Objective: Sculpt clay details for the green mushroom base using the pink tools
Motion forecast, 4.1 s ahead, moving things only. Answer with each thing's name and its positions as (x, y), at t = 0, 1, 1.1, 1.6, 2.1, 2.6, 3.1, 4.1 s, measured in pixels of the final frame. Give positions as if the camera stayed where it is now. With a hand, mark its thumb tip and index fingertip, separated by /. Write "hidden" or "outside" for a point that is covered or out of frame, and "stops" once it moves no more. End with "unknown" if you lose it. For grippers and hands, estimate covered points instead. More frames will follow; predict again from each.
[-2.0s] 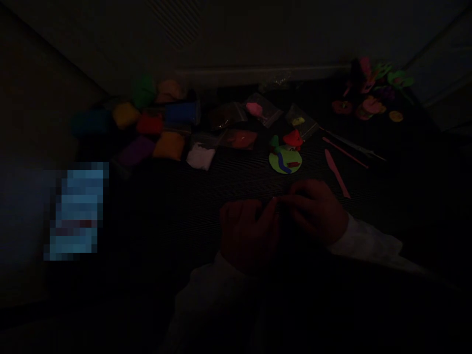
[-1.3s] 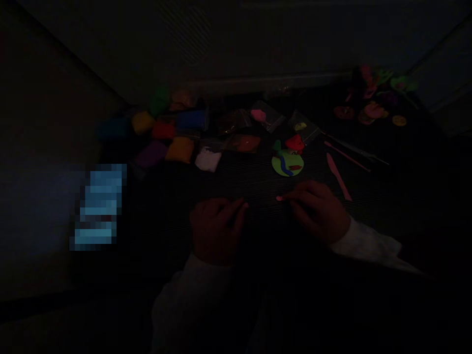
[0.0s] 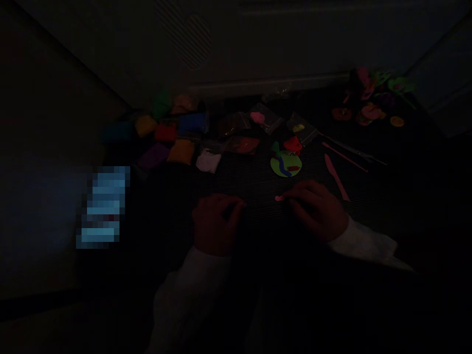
tiny pink clay bit: (243, 205) (273, 208) (274, 208) (274, 209) (275, 209) (279, 206) (292, 196) (285, 197)
left hand: (241, 205)/(241, 203) (268, 212)/(267, 205) (270, 215)/(269, 207) (269, 213)/(269, 210) (270, 216)/(270, 210) (277, 212)/(276, 209) (270, 213)/(272, 204) (280, 216)/(282, 199)
right hand: (294, 203)/(284, 195) (280, 213)/(276, 208) (280, 213)/(276, 208) (280, 215)/(276, 210) (279, 215)/(276, 210) (285, 215)/(281, 209) (296, 198)/(295, 197) (289, 197)/(291, 198)

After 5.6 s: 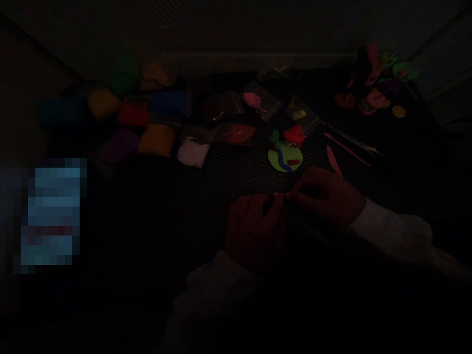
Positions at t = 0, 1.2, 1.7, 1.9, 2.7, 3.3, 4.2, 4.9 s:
left hand: (282, 217)/(282, 196) (283, 216)/(285, 195) (281, 216)/(284, 196) (276, 215)/(277, 197) (276, 214)/(277, 195) (278, 216)/(283, 195) (278, 215)/(281, 194) (274, 215)/(275, 203)
right hand: (292, 195)/(294, 195) (289, 195)/(291, 195) (302, 209)/(291, 194) (300, 210)/(289, 194) (296, 212)/(284, 194) (302, 206)/(293, 189) (296, 209)/(284, 190) (292, 212)/(279, 196)

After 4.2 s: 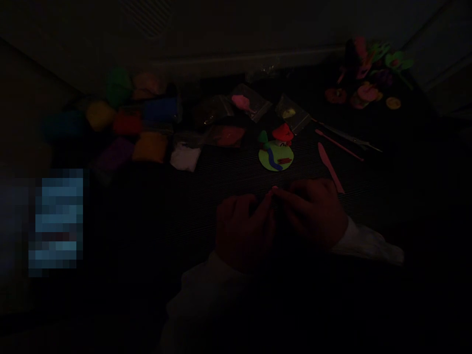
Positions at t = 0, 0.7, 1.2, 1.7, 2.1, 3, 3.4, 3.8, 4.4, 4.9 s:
left hand: (270, 215)/(272, 194) (265, 215)/(266, 203) (263, 214)/(263, 203) (263, 213)/(264, 203) (263, 214)/(263, 203) (262, 213)/(263, 203) (266, 216)/(270, 198) stops
right hand: (287, 207)/(275, 189) (284, 211)/(270, 196) (283, 211)/(270, 195) (284, 214)/(270, 197) (283, 213)/(269, 198) (284, 214)/(271, 200) (285, 209)/(274, 191) stops

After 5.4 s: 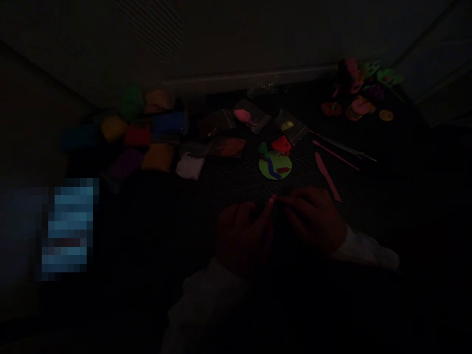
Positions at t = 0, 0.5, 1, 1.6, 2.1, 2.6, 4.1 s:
left hand: (268, 223)/(273, 201) (265, 222)/(269, 203) (267, 221)/(270, 202) (267, 221)/(269, 205) (258, 218)/(260, 208) (259, 219)/(260, 209) (275, 222)/(274, 198)
right hand: (289, 212)/(279, 197) (290, 211)/(280, 196) (286, 215)/(273, 198) (286, 213)/(274, 194) (284, 223)/(269, 210) (284, 221)/(268, 206) (288, 212)/(278, 195)

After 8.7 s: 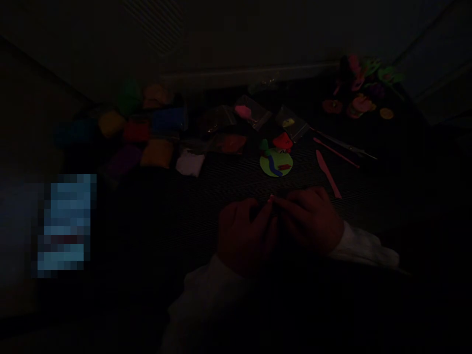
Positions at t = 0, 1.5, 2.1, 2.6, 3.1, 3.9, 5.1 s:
small pink clay piece: (271, 198) (270, 199) (270, 200) (269, 201) (268, 203) (269, 203) (286, 228)
left hand: (272, 222)/(272, 202) (272, 222)/(271, 202) (271, 223)/(271, 205) (270, 224)/(269, 208) (259, 223)/(258, 210) (255, 222)/(255, 210) (282, 229)/(287, 231)
right hand: (285, 217)/(273, 198) (285, 217)/(274, 200) (284, 217)/(272, 200) (284, 220)/(271, 201) (284, 221)/(269, 204) (277, 212)/(275, 200) (293, 242)/(283, 230)

